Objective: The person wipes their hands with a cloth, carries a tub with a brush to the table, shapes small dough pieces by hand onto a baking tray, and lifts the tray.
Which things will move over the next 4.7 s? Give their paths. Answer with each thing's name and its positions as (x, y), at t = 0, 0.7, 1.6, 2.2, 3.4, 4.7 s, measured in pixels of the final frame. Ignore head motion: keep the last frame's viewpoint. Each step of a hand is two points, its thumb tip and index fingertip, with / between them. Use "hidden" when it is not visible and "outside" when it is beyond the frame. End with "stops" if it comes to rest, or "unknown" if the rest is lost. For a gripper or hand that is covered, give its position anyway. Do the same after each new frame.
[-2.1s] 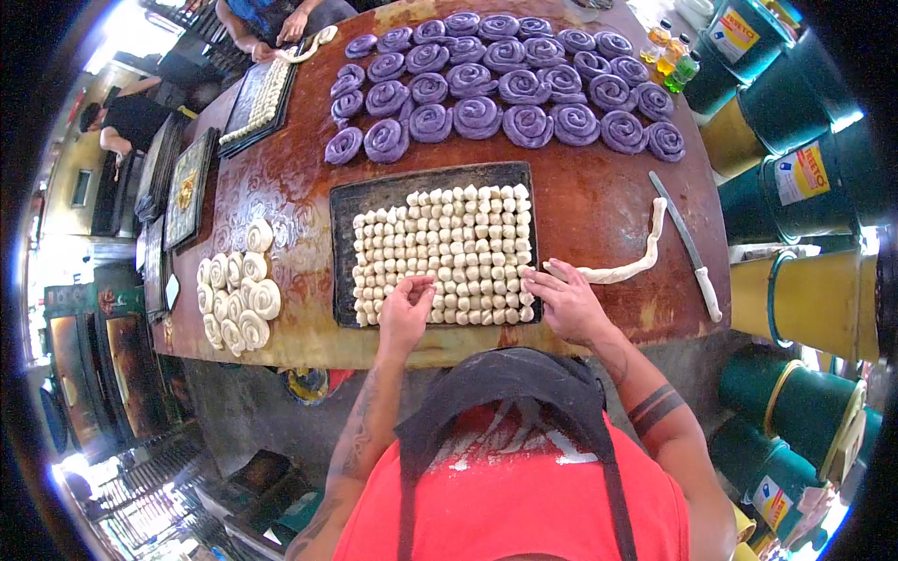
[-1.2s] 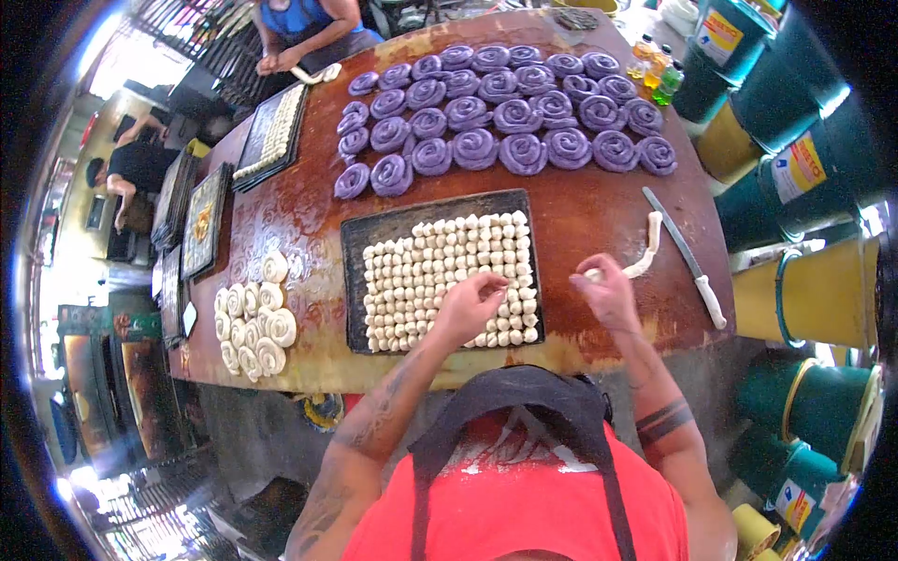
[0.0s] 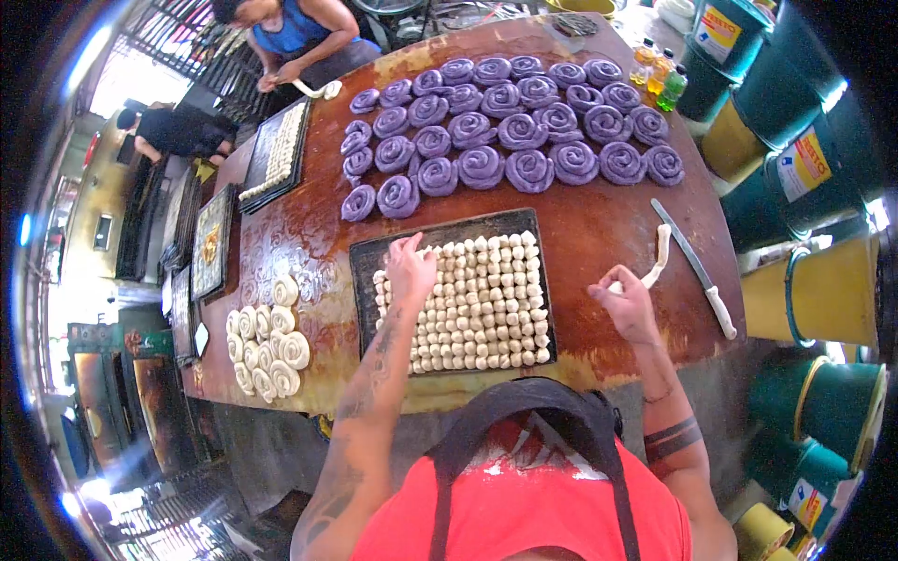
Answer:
white dough rope: (654, 272) (633, 285) (629, 273) (626, 278) (616, 278) (615, 285)
left hand: (425, 250)/(417, 236) (537, 316)/(536, 309) (576, 301)/(577, 287) (399, 257)/(398, 248) (409, 261)/(404, 253) (382, 258)/(382, 250)
right hand: (596, 285)/(604, 293) (561, 327)/(564, 319) (567, 296)/(565, 292) (575, 329)/(577, 315) (568, 325)/(570, 313) (571, 323)/(569, 308)

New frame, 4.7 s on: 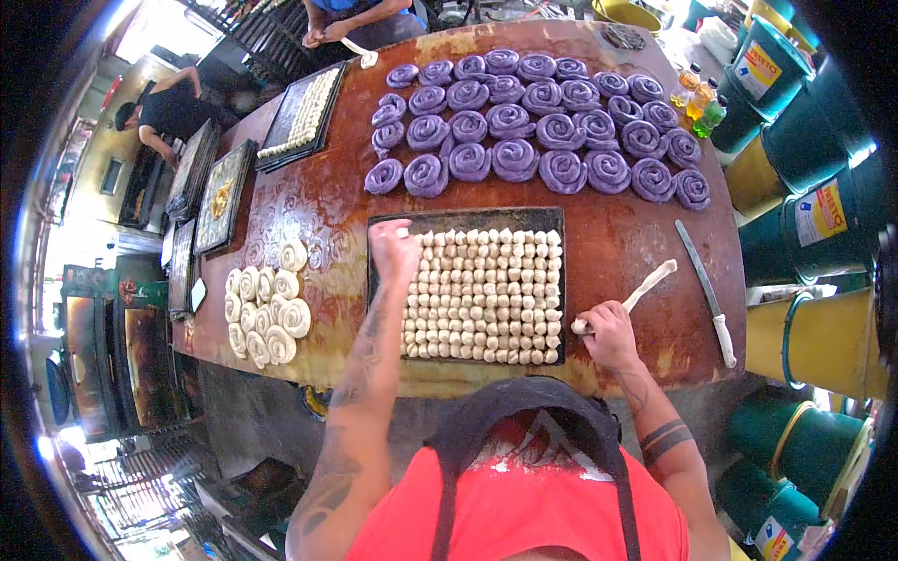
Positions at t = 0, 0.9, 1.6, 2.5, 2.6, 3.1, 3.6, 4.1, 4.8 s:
white dough rope: (633, 297) (655, 301) (656, 291) (653, 293) (649, 296) (658, 286) (644, 292) (648, 288) (644, 295)
left hand: (403, 235)/(404, 227) (604, 295)/(602, 288) (552, 224)/(546, 213) (573, 262)/(572, 259) (549, 222)/(549, 212) (601, 245)/(601, 234) (603, 292)/(599, 286) (539, 225)/(534, 219) (601, 291)/(601, 287)
right hand: (584, 329)/(585, 313) (606, 308)/(609, 297) (614, 299)/(612, 302) (597, 307)/(604, 296) (595, 303)/(600, 294) (622, 293)/(626, 295) (598, 302)/(604, 290) (606, 294)/(606, 291) (598, 303)/(604, 291)

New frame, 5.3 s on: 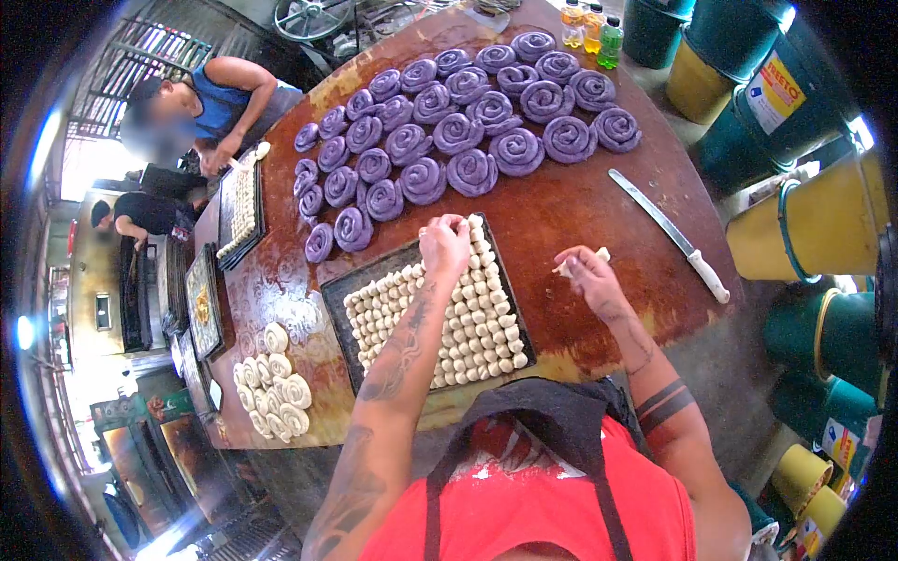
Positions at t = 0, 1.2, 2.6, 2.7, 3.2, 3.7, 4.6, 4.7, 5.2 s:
white dough rope: (585, 261) (578, 267) (575, 286) (571, 276) (530, 294) (568, 295) (531, 281) (543, 272) (522, 299)
left hand: (462, 226)/(452, 218) (451, 237)/(439, 229) (465, 252)/(453, 238) (514, 275)/(512, 259) (525, 295)/(524, 292) (434, 256)/(429, 246) (445, 290)/(441, 285) (410, 265)/(407, 259) (516, 308)/(513, 295)
right hand: (561, 264)/(561, 264) (581, 251)/(569, 254) (574, 272)/(567, 279) (551, 277)/(558, 285) (524, 303)/(524, 291) (559, 274)/(562, 275) (519, 284)/(519, 280) (534, 271)/(539, 263) (511, 302)/(520, 301)

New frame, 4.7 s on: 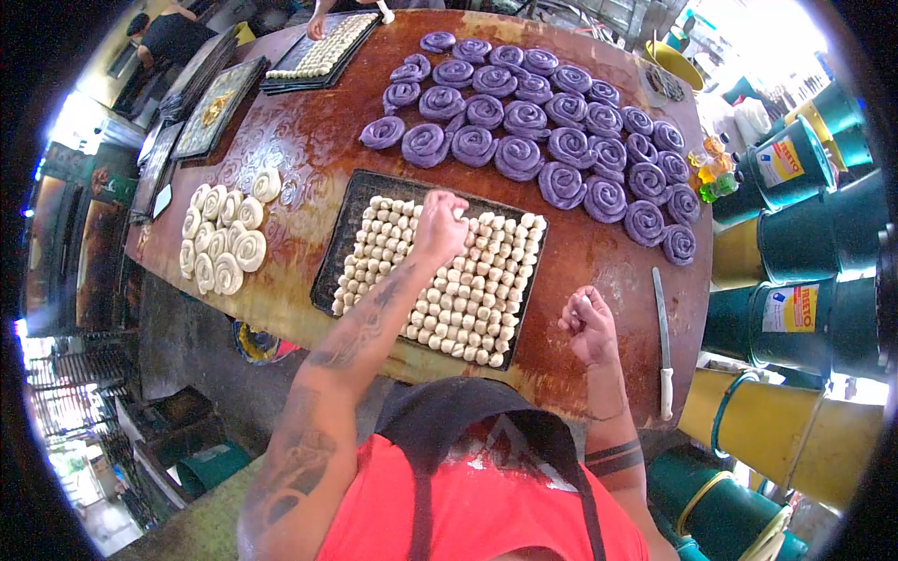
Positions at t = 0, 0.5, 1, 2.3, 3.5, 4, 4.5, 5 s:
white dough rope: (581, 306) (550, 314) (521, 309) hidden hidden hidden hidden hidden
coiled white dough rope: (227, 273) (227, 273) (227, 273) (229, 273) (484, 287) (574, 336) (598, 314) (600, 327)
left hand: (465, 215)/(465, 208) (551, 319)/(552, 307) (514, 304)/(512, 300) (231, 286)/(223, 289) (423, 266)/(419, 269) (560, 343)/(557, 314) (460, 300)/(463, 301) (412, 319)/(416, 316)
right hand: (575, 299)/(582, 296) (533, 310)/(539, 314) (528, 310)/(529, 308) (396, 286)/(398, 279) (512, 300)/(509, 266) (613, 310)/(599, 306) (618, 329)/(628, 334) (541, 327)/(545, 319)

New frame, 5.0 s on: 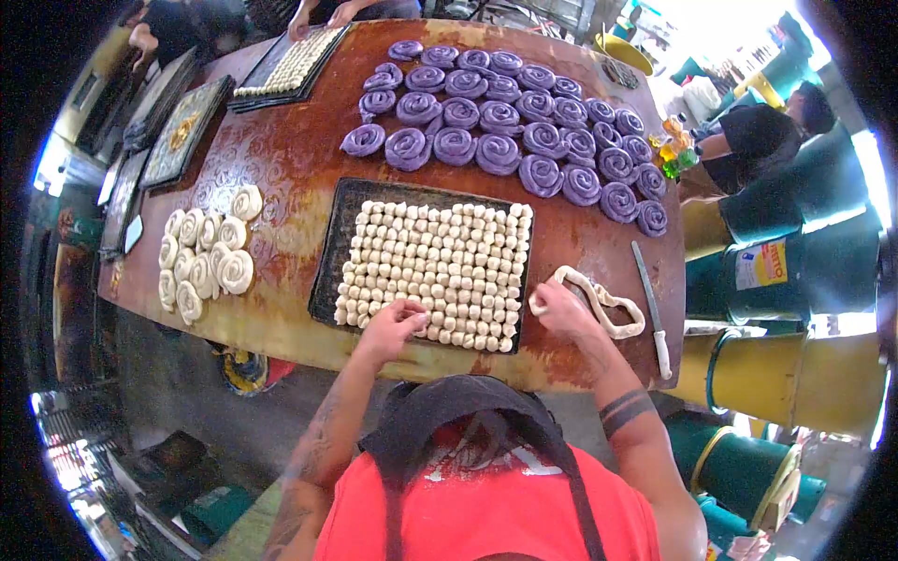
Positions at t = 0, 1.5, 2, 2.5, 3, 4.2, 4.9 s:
coiled white dough rope: (595, 300) (601, 295) (626, 322) stops
left hand: (421, 316)/(423, 313) (437, 302)/(434, 296) (496, 303)/(489, 297) (543, 292)/(541, 283) (442, 196)/(444, 189) (435, 210)/(439, 201) (544, 289)/(543, 283)
right hand: (541, 309)/(543, 300) (620, 289)/(617, 281) (582, 296)/(584, 297) (550, 297)/(556, 288) (544, 297)/(550, 286) (535, 312)/(541, 300) (531, 297)/(534, 289)

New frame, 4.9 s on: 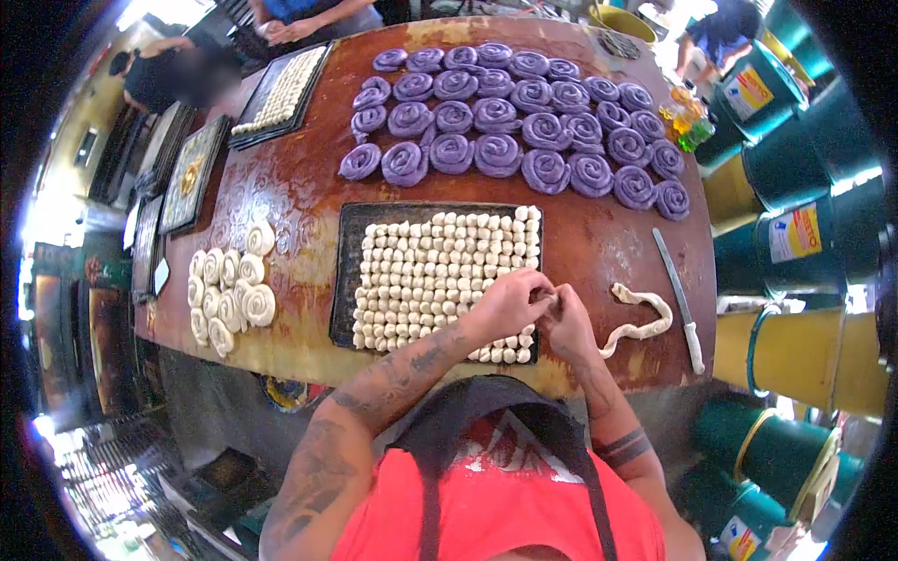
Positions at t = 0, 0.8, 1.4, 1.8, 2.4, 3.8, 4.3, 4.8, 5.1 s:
short white dough strip: (547, 299) (585, 302) (542, 294) (556, 305) (554, 289) (558, 288) (560, 317) (575, 295) (557, 295)
left hand: (552, 299)/(552, 292) (436, 223)/(428, 204) (540, 299)/(537, 293) (413, 215)/(410, 202) (551, 294)/(551, 284) (550, 293)/(549, 281) (395, 208)/(392, 201) (561, 295)/(563, 282) (554, 296)/(551, 290)
right hand: (542, 307)/(545, 297) (572, 295)/(572, 302) (536, 304)/(542, 294) (551, 311)/(556, 295) (543, 298)/(550, 289) (553, 295)/(562, 282) (559, 324)/(561, 308) (562, 296)/(565, 303) (551, 302)/(559, 295)

